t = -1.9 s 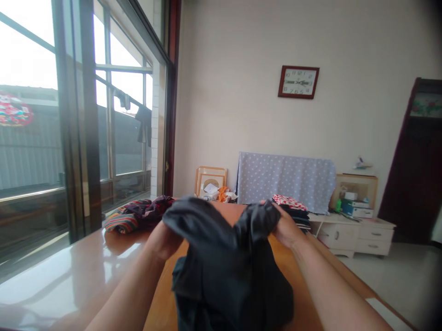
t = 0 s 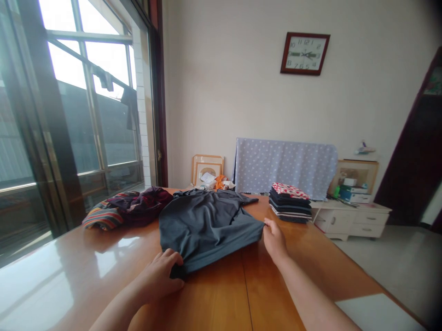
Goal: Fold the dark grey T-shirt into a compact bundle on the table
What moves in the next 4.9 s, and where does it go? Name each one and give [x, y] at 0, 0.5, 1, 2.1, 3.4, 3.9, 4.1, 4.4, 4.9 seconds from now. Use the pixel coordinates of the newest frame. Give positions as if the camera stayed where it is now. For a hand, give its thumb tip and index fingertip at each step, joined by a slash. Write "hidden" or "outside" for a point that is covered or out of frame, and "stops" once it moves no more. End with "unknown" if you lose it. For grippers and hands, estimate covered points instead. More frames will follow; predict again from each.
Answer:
dark grey T-shirt: [207, 228] [213, 221] [212, 232] [219, 246] [209, 256] [212, 244] [207, 259] [210, 269] [209, 271]
left hand: [177, 281]/[182, 268] [163, 230]/[163, 231] [166, 269]/[158, 265] [155, 292]/[160, 260] [128, 276]/[132, 276] unknown
right hand: [264, 226]/[261, 222] [285, 215]/[285, 216] [275, 248]/[277, 246] [311, 252]/[310, 253] [304, 292]/[300, 285] [327, 273]/[326, 266] [328, 293]/[320, 280] [337, 319]/[336, 327] [270, 270]/[278, 275]

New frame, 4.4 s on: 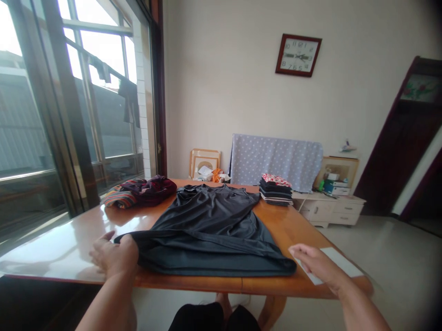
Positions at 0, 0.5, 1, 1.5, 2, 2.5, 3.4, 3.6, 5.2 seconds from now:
dark grey T-shirt: [211, 231] [210, 230] [212, 230] [220, 230] [217, 230] [220, 231] [221, 233] [221, 233] [223, 223]
left hand: [130, 234]/[117, 231] [207, 253]/[207, 258] [207, 253]/[209, 252] [207, 253]/[208, 252] [207, 254]/[208, 250] [205, 258]/[206, 255] [165, 242]/[165, 245] [165, 235]/[164, 239] [184, 197]/[183, 198]
right hand: [293, 253]/[293, 259] [254, 232]/[260, 235] [256, 229]/[257, 231] [286, 226]/[287, 230] [278, 248]/[278, 249] [320, 253]/[318, 249] [252, 261]/[253, 267] [246, 249]/[250, 259] [215, 230]/[212, 233]

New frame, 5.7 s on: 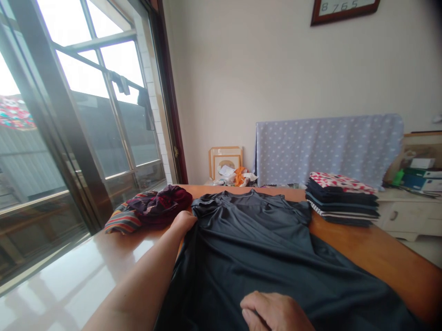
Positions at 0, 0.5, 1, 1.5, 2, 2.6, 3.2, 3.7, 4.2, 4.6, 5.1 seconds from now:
dark grey T-shirt: [256, 256] [252, 260] [254, 267] [253, 274] [257, 281] [247, 305] [249, 329] [247, 330] [247, 288] [244, 270] [244, 280]
left hand: [196, 221]/[194, 222] [181, 223]/[180, 225] [176, 246]/[174, 246] [170, 267]/[156, 276] [132, 303]/[134, 300] outside outside outside [143, 282]/[146, 280] [152, 285]/[151, 286] [151, 274]/[148, 281]

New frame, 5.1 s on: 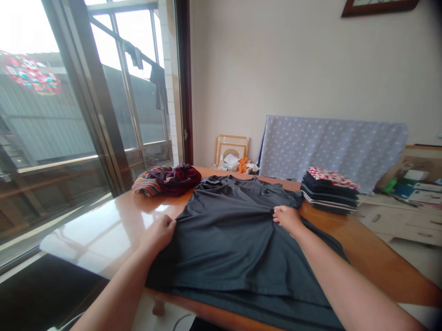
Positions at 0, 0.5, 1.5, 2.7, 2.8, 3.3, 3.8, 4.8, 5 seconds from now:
dark grey T-shirt: [242, 234] [247, 236] [244, 248] [247, 247] [245, 248] [246, 248] [246, 249] [247, 244] [248, 245]
left hand: [175, 222]/[172, 227] [169, 227]/[165, 237] [160, 252]/[154, 258] [241, 306]/[241, 304] [242, 306]/[241, 305] [246, 301]/[234, 308] [262, 286]/[258, 288] [269, 295]/[264, 289] [268, 295]/[264, 289]
right hand: [275, 210]/[273, 210] [252, 267]/[251, 269] [248, 299]/[246, 304] [302, 319]/[298, 322] [304, 317]/[299, 322] outside [393, 328]/[376, 305] outside outside

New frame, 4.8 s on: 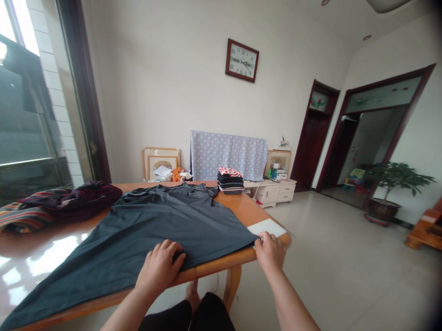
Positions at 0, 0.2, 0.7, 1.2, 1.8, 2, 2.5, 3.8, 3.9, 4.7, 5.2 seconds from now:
dark grey T-shirt: [166, 230] [166, 230] [163, 231] [162, 229] [167, 217] [167, 215] [169, 216] hidden hidden [171, 222] [172, 221]
left hand: [182, 254]/[181, 254] [182, 255]/[181, 255] [181, 256]/[180, 255] [179, 247]/[178, 249] [187, 224]/[187, 226] [185, 224]/[186, 225] stops
right hand: [262, 241]/[261, 239] [263, 243]/[261, 236] [253, 242]/[251, 242] [239, 240]/[237, 241] [232, 235]/[232, 238] [227, 220]/[227, 225] [214, 194]/[215, 197] unknown

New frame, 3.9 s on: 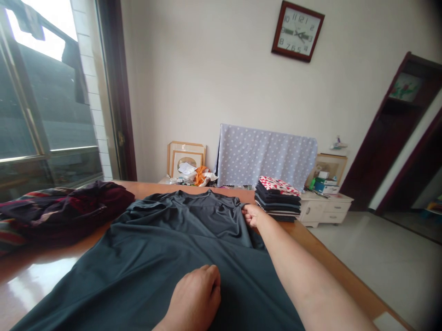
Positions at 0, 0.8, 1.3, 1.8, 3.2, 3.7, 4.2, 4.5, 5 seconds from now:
dark grey T-shirt: hidden [188, 252] [191, 254] [192, 254] [188, 256] [189, 256] [185, 261] [183, 263] [180, 267]
left hand: [210, 290]/[215, 294] [210, 290]/[215, 293] [210, 290]/[215, 293] [211, 290]/[216, 293] [210, 290]/[215, 293] [216, 292]/[215, 265] stops

